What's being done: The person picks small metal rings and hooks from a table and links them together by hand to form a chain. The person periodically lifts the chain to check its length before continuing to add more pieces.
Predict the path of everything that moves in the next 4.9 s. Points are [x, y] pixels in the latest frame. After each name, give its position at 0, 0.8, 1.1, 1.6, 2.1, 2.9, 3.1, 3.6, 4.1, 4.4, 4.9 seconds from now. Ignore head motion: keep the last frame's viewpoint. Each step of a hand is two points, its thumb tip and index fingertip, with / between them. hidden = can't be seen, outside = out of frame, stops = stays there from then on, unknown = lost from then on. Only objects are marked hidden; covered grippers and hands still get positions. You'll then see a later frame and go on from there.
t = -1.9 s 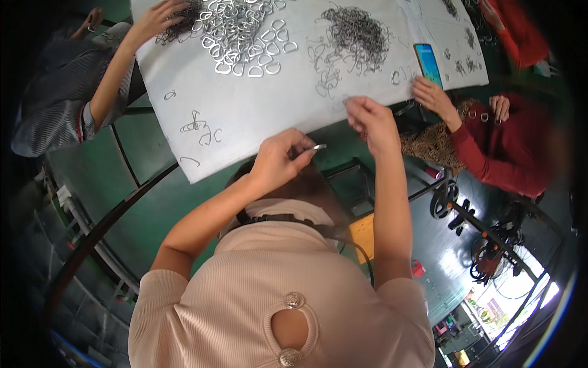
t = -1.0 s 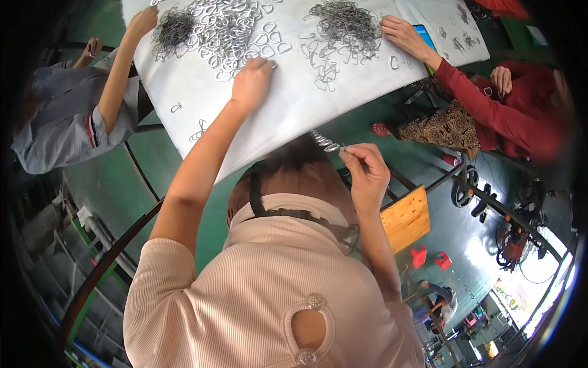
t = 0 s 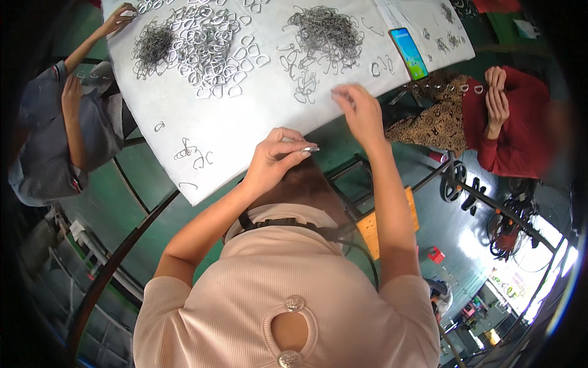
chain of metal D-rings and hooks: [311, 150] [310, 150] [306, 145] [303, 149] [308, 155] [314, 151] [317, 145] [322, 136] [311, 152] [311, 152] [307, 144]
silver metal D-ring: [262, 61] [262, 61] [262, 61] [262, 61] [262, 61] [262, 51] [281, 79] [323, 131] hidden hidden hidden
thin wire hook: hidden [337, 60] [339, 86] [332, 100] [323, 152] hidden hidden hidden hidden hidden hidden
left hand: [307, 156]/[313, 147] [307, 157]/[313, 147] [304, 151]/[310, 143] [301, 155]/[307, 147] [302, 160]/[309, 151] [265, 63]/[264, 55] [279, 82]/[276, 76] [317, 135]/[314, 130] [308, 155]/[303, 150] [306, 154]/[304, 149] [301, 150]/[299, 142]
right hand: [335, 98]/[335, 92] [334, 63]/[338, 57] [341, 84]/[347, 78] [334, 99]/[342, 91] [321, 160]/[332, 156] [331, 163]/[340, 162] [329, 154]/[337, 153] [328, 142]/[332, 139] [319, 76]/[325, 78] [322, 72]/[328, 73] [330, 145]/[347, 134]

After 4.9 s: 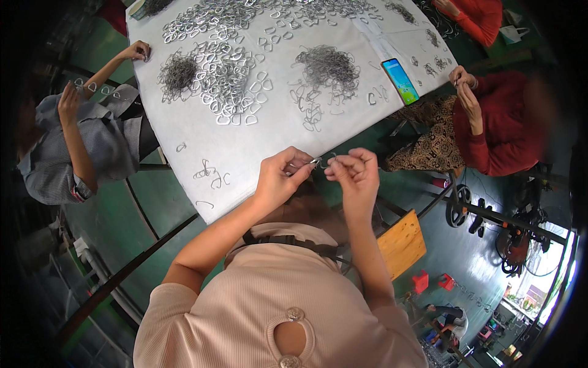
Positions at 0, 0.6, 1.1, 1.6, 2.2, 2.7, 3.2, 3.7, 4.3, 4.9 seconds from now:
chain of metal D-rings and hooks: [315, 162] [313, 172] [308, 180] [306, 180] [311, 188] [303, 187] [299, 174] [303, 174] [323, 190] [341, 212]
thin wire hook: hidden hidden hidden hidden hidden hidden [310, 49] [302, 51] [349, 153] [356, 213]
left hand: [310, 167]/[308, 161] [253, 123]/[254, 117] [252, 122]/[250, 115] [303, 171]/[303, 167] [309, 189]/[314, 181] [317, 208]/[323, 199] [321, 197]/[324, 189] [321, 193]/[323, 185] [319, 194]/[326, 188] [332, 211]/[340, 204]
right hand: [335, 160]/[349, 151] [332, 181]/[345, 175] [323, 184]/[332, 180] [311, 185]/[320, 181] [315, 195]/[324, 188] [317, 100]/[319, 97] [311, 48]/[313, 48] [304, 52]/[306, 49] [353, 158]/[362, 148] [355, 219]/[365, 217]

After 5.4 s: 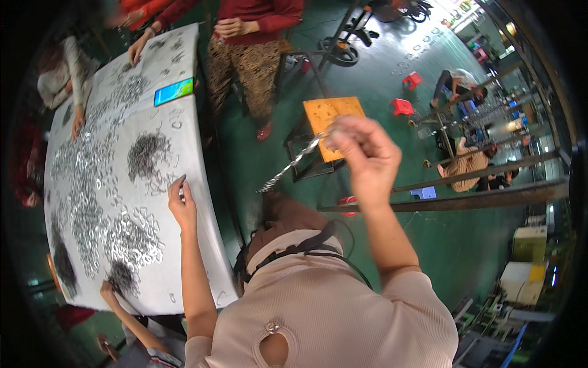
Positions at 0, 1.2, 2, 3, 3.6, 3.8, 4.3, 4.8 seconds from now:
chain of metal D-rings and hooks: [294, 163] [462, 129] [470, 120] [474, 121] [467, 114] [472, 113] [470, 119] [475, 113]
left hand: [185, 183]/[184, 176] [177, 192]/[171, 188] [173, 197]/[168, 192] [169, 200]/[162, 196] [167, 204]/[156, 200] [169, 206]/[158, 202] [179, 203]/[168, 198] [183, 200]/[171, 196]
right hand: [335, 137]/[338, 119] [537, 101]/[540, 102] [542, 91]/[545, 92] [415, 160]/[420, 160] [411, 140]/[420, 144] [413, 139]/[417, 140] [416, 141]/[413, 148] [423, 141]/[422, 152]

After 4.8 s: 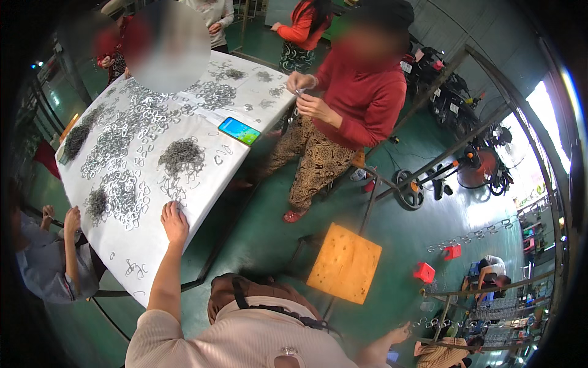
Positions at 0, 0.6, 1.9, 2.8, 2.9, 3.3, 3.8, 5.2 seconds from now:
chain of metal D-rings and hooks: hidden hidden hidden [154, 179] [151, 180] [148, 183] [132, 195] [142, 201]
thin wire hook: hidden hidden [184, 203] [171, 198] [165, 192] [158, 189] hidden hidden
left hand: [182, 213]/[176, 202] [189, 216]/[182, 204] [151, 160]/[150, 157] [153, 178]/[150, 178] [149, 179]/[148, 179] [141, 181]/[140, 179] [133, 193]/[132, 192] [140, 205]/[139, 203]
right hand: [411, 321]/[404, 329] [368, 292]/[366, 293] [183, 201]/[187, 205] [168, 197]/[173, 200] [163, 196]/[169, 198] [161, 188]/[165, 184] [185, 145]/[183, 138] [170, 171]/[169, 169]

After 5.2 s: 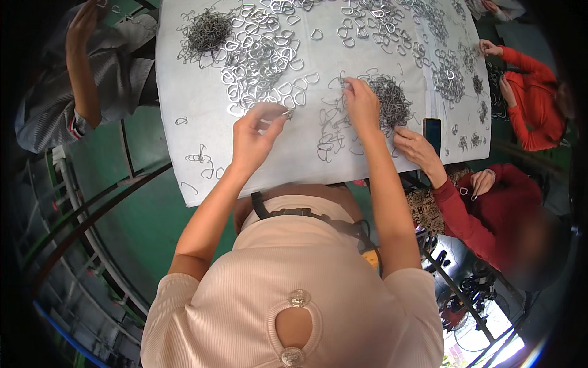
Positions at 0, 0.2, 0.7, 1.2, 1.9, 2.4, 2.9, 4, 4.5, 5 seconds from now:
chain of metal D-rings and hooks: [288, 114] [301, 116] [327, 119] [338, 136] [311, 103] [288, 85] [314, 98] [331, 139] [319, 132] [289, 96]
silver metal D-ring: hidden hidden hidden [307, 77] [308, 96] hidden hidden hidden hidden hidden
silver metal D-ring: hidden hidden hidden hidden hidden hidden hidden [302, 87] [315, 133] hidden
thin wire hook: [343, 78] [332, 104] [336, 119] hidden hidden hidden hidden hidden hidden hidden
left hand: [281, 118]/[281, 111] [297, 118]/[296, 110] [318, 122]/[320, 113] [307, 79]/[309, 70] [308, 100]/[311, 91] [290, 90]/[292, 80] [315, 105]/[316, 95] [300, 88]/[300, 83] [302, 138]/[306, 126] [274, 100]/[274, 87]
right hand: [343, 90]/[343, 85] [337, 110]/[337, 108] [344, 121]/[342, 118] [346, 137]/[345, 135] [319, 111]/[320, 107] [346, 82]/[348, 78] [358, 106]/[367, 102] [337, 154]/[348, 152] [317, 148]/[328, 138] [329, 118]/[335, 107]

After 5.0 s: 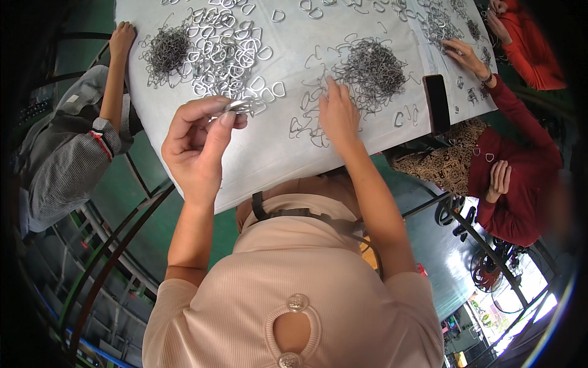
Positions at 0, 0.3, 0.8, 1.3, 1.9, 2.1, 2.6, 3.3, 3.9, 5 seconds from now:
chain of metal D-rings and hooks: [243, 107] [231, 106] [214, 107] [213, 110] [212, 129] [214, 134] [270, 152] [312, 168] [301, 168] [276, 166]
silver metal D-ring: hidden hidden hidden hidden [270, 98] [270, 98] [270, 98] [289, 104] [298, 174] hidden
left hand: [227, 118]/[223, 103] [217, 117]/[211, 102] [200, 119]/[194, 104] [197, 122]/[195, 106] [201, 140]/[196, 126] [207, 146]/[201, 133] [258, 160]/[253, 147] [288, 105]/[285, 97] [283, 175]/[304, 154] [268, 184]/[257, 162]
right hand: [318, 102]/[321, 89] [329, 77]/[329, 71] [325, 77]/[327, 72] [322, 124]/[321, 117] [310, 126]/[309, 122] [316, 126]/[315, 121] [291, 157]/[310, 141] [325, 197]/[345, 204] [302, 179]/[314, 178] [337, 147]/[356, 122]

